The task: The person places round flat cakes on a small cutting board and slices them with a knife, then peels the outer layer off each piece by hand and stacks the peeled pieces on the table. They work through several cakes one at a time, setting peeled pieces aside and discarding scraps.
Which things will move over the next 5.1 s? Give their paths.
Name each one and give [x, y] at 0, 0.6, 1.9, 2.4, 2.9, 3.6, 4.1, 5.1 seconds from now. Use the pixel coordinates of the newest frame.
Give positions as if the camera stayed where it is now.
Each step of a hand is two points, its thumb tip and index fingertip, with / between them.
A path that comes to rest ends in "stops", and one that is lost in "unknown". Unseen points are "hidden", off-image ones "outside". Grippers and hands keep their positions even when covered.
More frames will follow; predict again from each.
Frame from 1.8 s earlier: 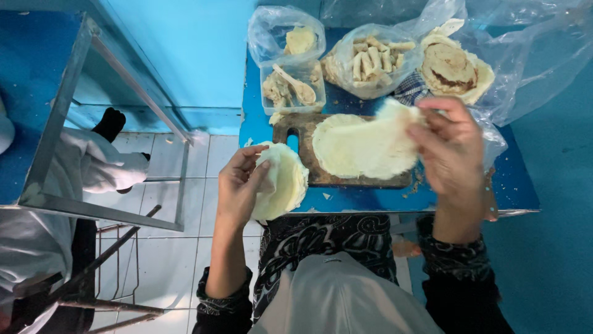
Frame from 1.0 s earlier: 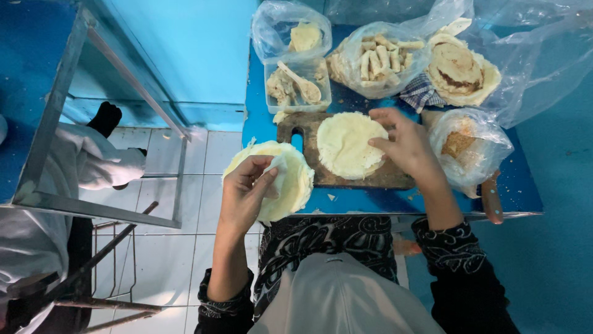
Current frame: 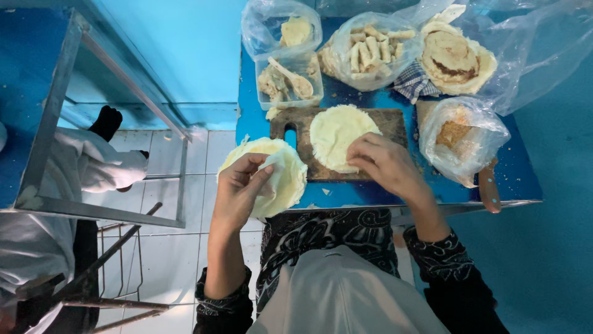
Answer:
thin round pale pastry sheet: [344, 138] [342, 140] hidden [344, 156] hidden hidden hidden hidden
thin round pale pastry sheet: [271, 176] [266, 176] [362, 134] [356, 109] [347, 139] stops
thin round pale pastry sheet: hidden hidden hidden hidden [265, 180] [265, 180] [265, 180] [271, 168]
left hand: [270, 169]/[273, 161] [266, 168]/[268, 161] [329, 109]/[336, 123] [334, 98]/[340, 107] [307, 165]/[327, 160] [312, 155]/[324, 142] [215, 190]/[215, 179] [238, 198]/[214, 186]
right hand: [352, 162]/[353, 156] [351, 162]/[353, 154] [384, 122]/[388, 97] [383, 104]/[392, 71] [370, 159]/[363, 154] [386, 167]/[374, 164] [311, 202]/[303, 186] [297, 157]/[297, 161]

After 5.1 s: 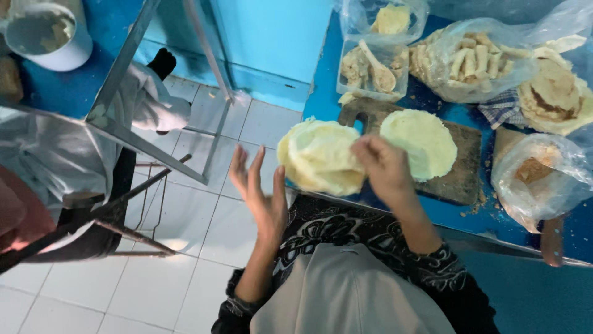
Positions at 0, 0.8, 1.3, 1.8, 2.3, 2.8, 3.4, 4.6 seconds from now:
thin round pale pastry sheet: [326, 153] [414, 101] [376, 158] [351, 169] [401, 177] [392, 177] [401, 190] [394, 190]
left hand: [281, 172]/[263, 154] [330, 195]/[327, 175] [330, 173]/[324, 183] [334, 146]/[346, 145] [345, 175]/[365, 158] [376, 163]/[370, 127] [388, 192]/[387, 185] [361, 183]/[375, 175]
right hand: [351, 149]/[349, 153] [453, 91]/[446, 87] [395, 122]/[390, 124] [361, 219]/[358, 204] [417, 170]/[417, 157] [408, 182]/[402, 161] [400, 186]/[411, 161] [383, 193]/[398, 183]

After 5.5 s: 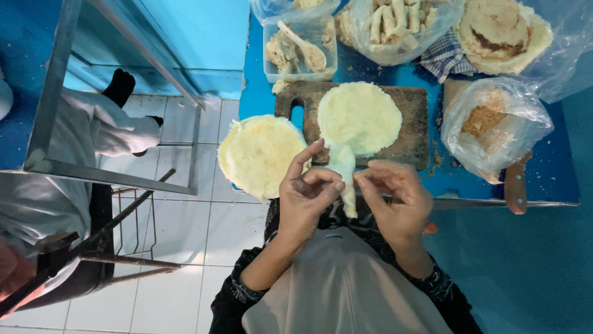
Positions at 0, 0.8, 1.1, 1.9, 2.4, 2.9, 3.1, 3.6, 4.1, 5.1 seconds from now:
thin round pale pastry sheet: [344, 174] [354, 175] [354, 172] [352, 176] [358, 170] [355, 172] [362, 168] [359, 168] [360, 168] [457, 148]
thin round pale pastry sheet: hidden [341, 181] [346, 176] [344, 180] [350, 174] [346, 173] [350, 173] [351, 173] [350, 172] [311, 161]
left hand: [340, 184]/[320, 142] [334, 176]/[322, 141] [348, 163]/[335, 139] [351, 176]/[340, 157] [350, 175]/[349, 169] [332, 150]/[332, 146] [350, 168]/[352, 162] [360, 174]/[349, 159] [339, 155]/[340, 152] [255, 145]/[260, 142]
right hand: [359, 180]/[374, 161] [383, 161]/[392, 146] [374, 157]/[379, 144] [363, 168]/[371, 164] [372, 156]/[375, 145] [388, 162]/[387, 151] [365, 173]/[373, 140] [372, 155]/[376, 147] [395, 148]/[390, 141] [510, 135]/[487, 117]

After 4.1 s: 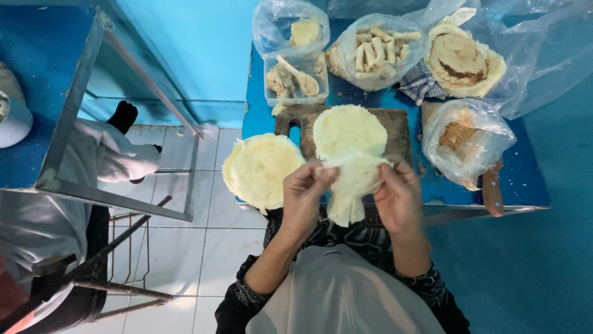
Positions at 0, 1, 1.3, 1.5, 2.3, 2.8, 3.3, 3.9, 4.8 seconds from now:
thin round pale pastry sheet: [353, 184] [440, 165] [419, 136] [362, 128] [362, 140] [355, 141] [349, 138] [351, 114] hidden
thin round pale pastry sheet: [344, 188] [308, 177] [265, 178] [265, 184] [265, 185] [269, 184] [291, 178] [350, 148] [350, 139]
left hand: [333, 173]/[334, 170] [256, 164]/[261, 161] [235, 172]/[238, 171] [239, 176]/[241, 173] [246, 177]/[252, 174] [251, 176]/[254, 173] [279, 163]/[287, 156] [335, 135]/[331, 130] [331, 121]/[329, 118]
right hand: [384, 165]/[378, 159] [484, 151]/[463, 137] [440, 125]/[433, 110] [391, 116]/[388, 100] [391, 134]/[392, 111] [345, 124]/[340, 114] [341, 124]/[337, 103] [379, 142]/[380, 134] [376, 120]/[377, 119]

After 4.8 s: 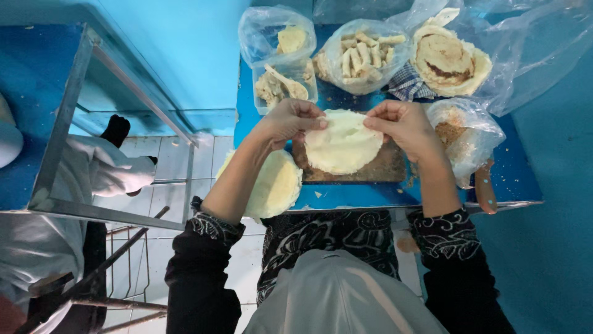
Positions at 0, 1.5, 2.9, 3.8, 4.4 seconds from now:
left hand: [323, 125]/[321, 122] [349, 191]/[344, 162] [233, 214]/[232, 207] [265, 210]/[246, 202] [279, 201]/[270, 182]
right hand: [368, 121]/[369, 121] [375, 153]/[373, 144] [362, 112]/[363, 107] [287, 180]/[287, 179] [302, 154]/[299, 157]

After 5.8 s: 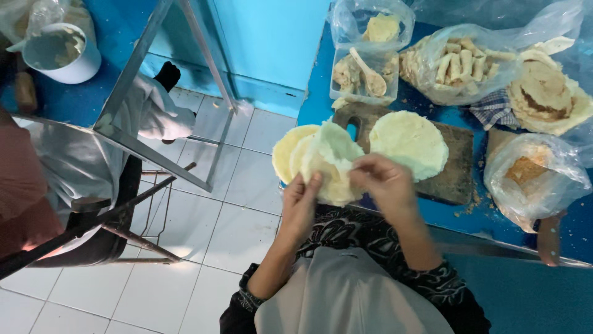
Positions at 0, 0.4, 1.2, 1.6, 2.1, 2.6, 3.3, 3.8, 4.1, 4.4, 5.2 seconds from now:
thin round pale pastry sheet: [334, 164] [351, 170] [340, 178] [347, 177] [344, 178] [353, 185] [352, 185] [352, 188] [350, 189] [355, 187] [436, 165]
thin round pale pastry sheet: [327, 171] [344, 177] [336, 184] [340, 183] [336, 183] [342, 190] [345, 190] [345, 193] [343, 194] [345, 192] [328, 168]
left hand: [318, 175]/[326, 163] [333, 193]/[340, 178] [347, 180]/[332, 157] [331, 162]/[330, 157] [327, 163]/[329, 160] [340, 167]/[340, 161] [343, 161]/[344, 144] [349, 167]/[341, 148] [349, 167]/[343, 157] [347, 163]/[343, 161] [309, 135]/[305, 137]
right hand: [353, 172]/[352, 163] [358, 172]/[362, 144] [350, 171]/[353, 166] [360, 165]/[364, 160] [366, 162]/[367, 151] [388, 157]/[383, 149] [365, 162]/[368, 159] [369, 154]/[373, 156] [370, 155]/[376, 154] [375, 154]/[381, 154] [459, 141]/[459, 142]

